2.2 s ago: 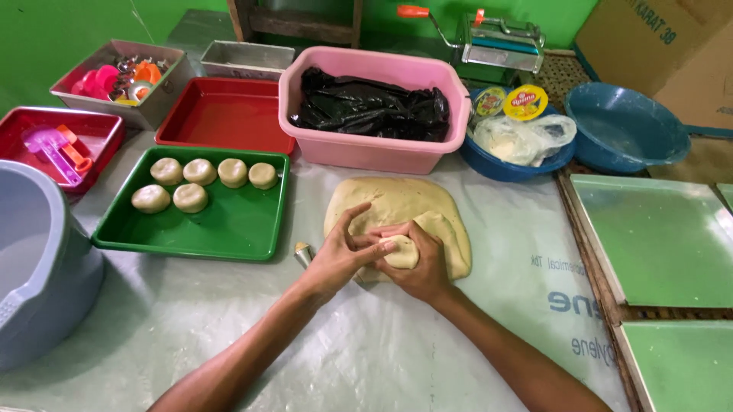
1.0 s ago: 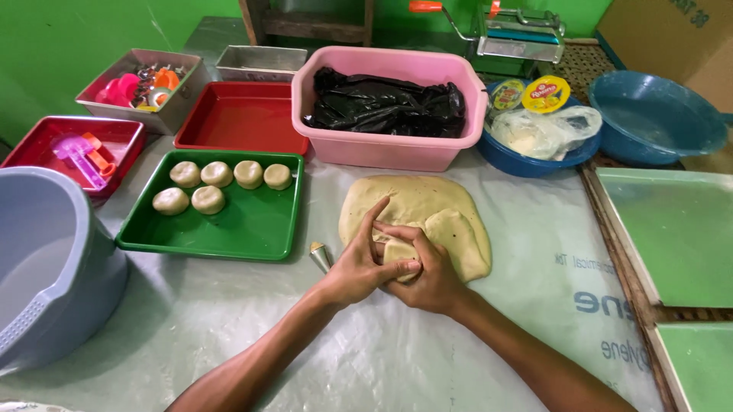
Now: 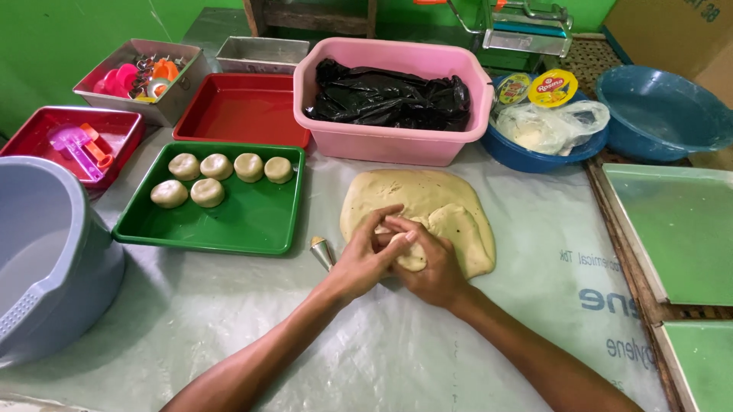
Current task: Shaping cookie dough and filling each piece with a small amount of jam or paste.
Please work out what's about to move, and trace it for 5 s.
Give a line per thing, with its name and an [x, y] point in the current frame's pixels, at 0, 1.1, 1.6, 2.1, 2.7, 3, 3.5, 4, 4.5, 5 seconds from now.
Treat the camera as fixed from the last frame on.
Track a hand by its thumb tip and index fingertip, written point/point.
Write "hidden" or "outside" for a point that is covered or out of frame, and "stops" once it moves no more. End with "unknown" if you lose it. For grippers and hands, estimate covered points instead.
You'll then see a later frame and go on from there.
small pale dough ball: [410, 254] [430, 219] [378, 210] [386, 219] [389, 211] [393, 216] [397, 214] [393, 213] [388, 220] [392, 230]
left hand: [410, 236]/[399, 209] [419, 208]/[415, 200] [391, 183]/[393, 206] [399, 194]/[402, 219] [414, 207]/[406, 213] [427, 228]/[407, 210] [421, 225]/[417, 215] [404, 216]/[412, 212] [407, 212]/[408, 232] [396, 215]/[411, 208]
right hand: [385, 254]/[385, 221] [413, 234]/[416, 198] [417, 218]/[416, 194] [410, 228]/[417, 219] [406, 218]/[403, 208] [414, 214]/[408, 200] [415, 205]/[414, 196] [417, 201]/[417, 193] [440, 193]/[432, 191] [421, 206]/[417, 207]

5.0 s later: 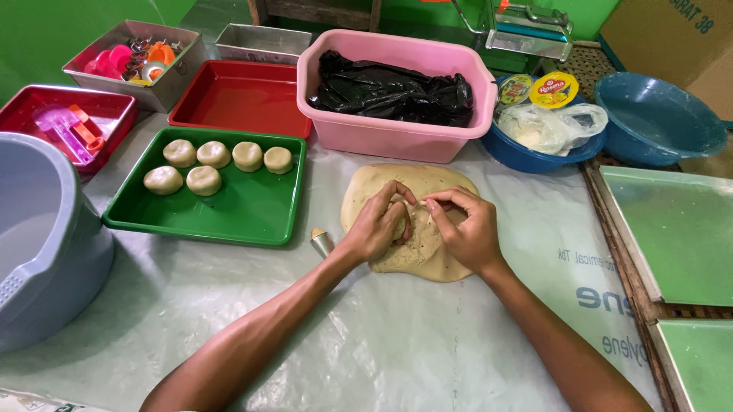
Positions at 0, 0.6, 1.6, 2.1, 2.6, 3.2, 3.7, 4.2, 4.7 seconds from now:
small pale dough ball: [397, 224] [400, 222] [399, 221] [395, 216] [393, 219] [391, 210] [389, 226] [391, 225] [417, 224]
left hand: [402, 209]/[417, 203] [404, 211]/[418, 202] [406, 226]/[413, 207] [406, 229]/[420, 207] [399, 217]/[413, 204] [400, 222]/[409, 198] [389, 176]/[398, 231] [398, 183]/[392, 237] [384, 179]/[438, 202]
right hand: [428, 201]/[424, 202] [427, 202]/[423, 201] [427, 203]/[421, 202] [432, 206]/[421, 203] [432, 207]/[419, 204] [442, 202]/[434, 190] [401, 235]/[399, 205] [408, 229]/[407, 202] [397, 238]/[404, 198]

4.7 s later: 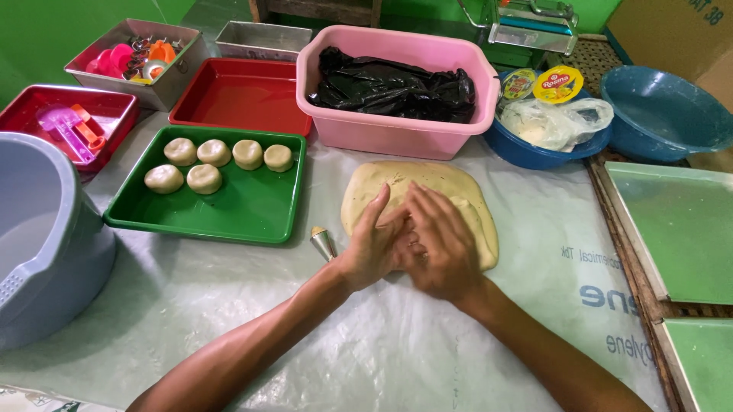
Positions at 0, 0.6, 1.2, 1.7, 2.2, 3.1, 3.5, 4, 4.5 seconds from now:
small pale dough ball: [418, 224] [454, 222] [428, 209] [392, 218] [382, 224] [418, 234] [429, 224] [447, 209] [454, 191]
left hand: [384, 180]/[439, 202] [384, 189]/[420, 206] [387, 187]/[401, 180] [422, 209]/[428, 208] [387, 180]/[401, 228] [382, 188]/[427, 189] [375, 165]/[412, 161] [413, 183]/[411, 127] [446, 182]/[424, 123]
right hand: [397, 239]/[405, 198] [437, 198]/[456, 234] [426, 214]/[410, 195] [395, 237]/[406, 180] [399, 250]/[400, 196] [397, 230]/[399, 199] [430, 184]/[421, 210] [461, 155]/[429, 117] [488, 123]/[446, 88]

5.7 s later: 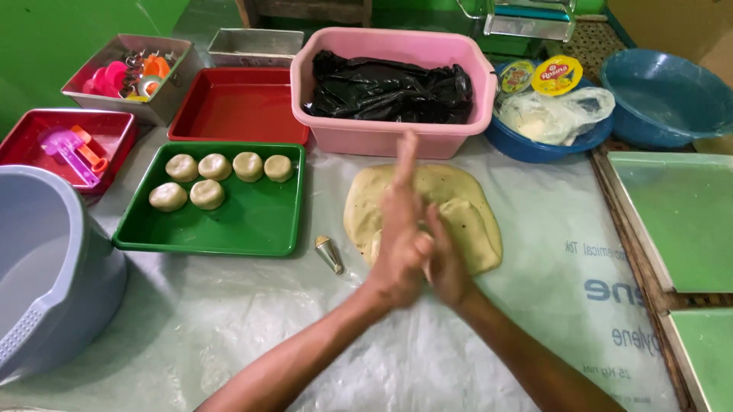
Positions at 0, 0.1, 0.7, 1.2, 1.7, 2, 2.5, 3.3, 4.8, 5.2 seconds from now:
small pale dough ball: [401, 234] [397, 237] [397, 241] [408, 243] [420, 246] [426, 248] [414, 245] [447, 256] [400, 226] [403, 234]
left hand: [427, 250]/[409, 135] [377, 193]/[360, 123] [385, 224]/[354, 134] [409, 277]/[376, 150] [463, 318]/[448, 198] [449, 289]/[407, 171] [433, 259]/[396, 165] [465, 277]/[441, 203] [406, 209]/[392, 184] [421, 227]/[404, 193]
right hand: [440, 206]/[410, 191] [408, 231]/[395, 185] [431, 236]/[391, 193] [418, 243]/[394, 221] [443, 225]/[410, 185] [494, 217]/[430, 162] [444, 233]/[403, 192] [502, 191]/[439, 158] [382, 245]/[396, 213] [384, 252]/[383, 215]

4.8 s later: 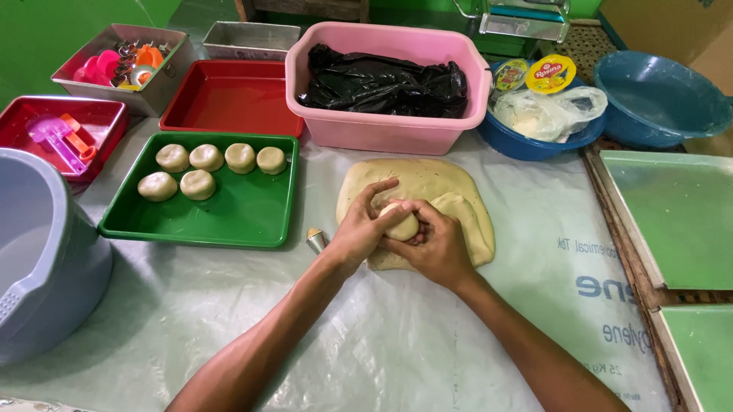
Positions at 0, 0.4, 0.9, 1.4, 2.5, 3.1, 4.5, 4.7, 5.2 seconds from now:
small pale dough ball: [399, 222] [402, 230] [405, 231] [411, 235] [416, 229] [413, 233] [405, 216] [400, 219] [411, 225]
left hand: [405, 205]/[392, 181] [419, 223]/[403, 190] [416, 229]/[401, 184] [416, 219]/[398, 181] [422, 231]/[398, 188] [422, 226]/[405, 184] [416, 217]/[389, 165] [406, 205]/[387, 172] [426, 235]/[399, 178]
right hand: [380, 240]/[395, 208] [382, 247]/[381, 210] [392, 255]/[382, 210] [384, 252]/[387, 208] [393, 238]/[403, 210] [390, 245]/[391, 217] [390, 244]/[390, 196] [387, 237]/[397, 207] [396, 240]/[392, 206]

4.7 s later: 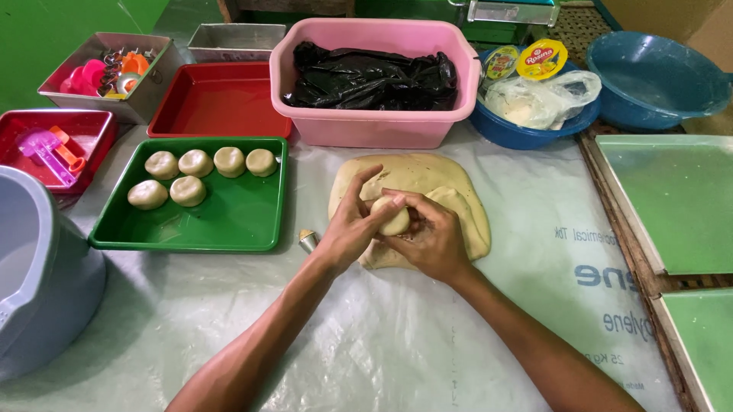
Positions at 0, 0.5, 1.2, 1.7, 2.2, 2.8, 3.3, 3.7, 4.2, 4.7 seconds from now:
small pale dough ball: [391, 215] [402, 221] [402, 227] [395, 218] [386, 217] [386, 223] stops
left hand: [396, 201]/[377, 168] [417, 231]/[389, 174] [419, 239]/[396, 178] [401, 202]/[383, 173] [415, 221]/[399, 179] [423, 226]/[398, 187] [423, 227]/[401, 185] [427, 244]/[402, 186] [418, 226]/[397, 182] [394, 194]/[376, 174]
right hand: [378, 234]/[387, 203] [387, 237]/[381, 203] [387, 240]/[377, 212] [376, 240]/[377, 211] [383, 239]/[381, 202] [383, 222]/[376, 210] [382, 229]/[379, 208] [389, 222]/[376, 207] [377, 236]/[379, 207] [373, 244]/[374, 208]

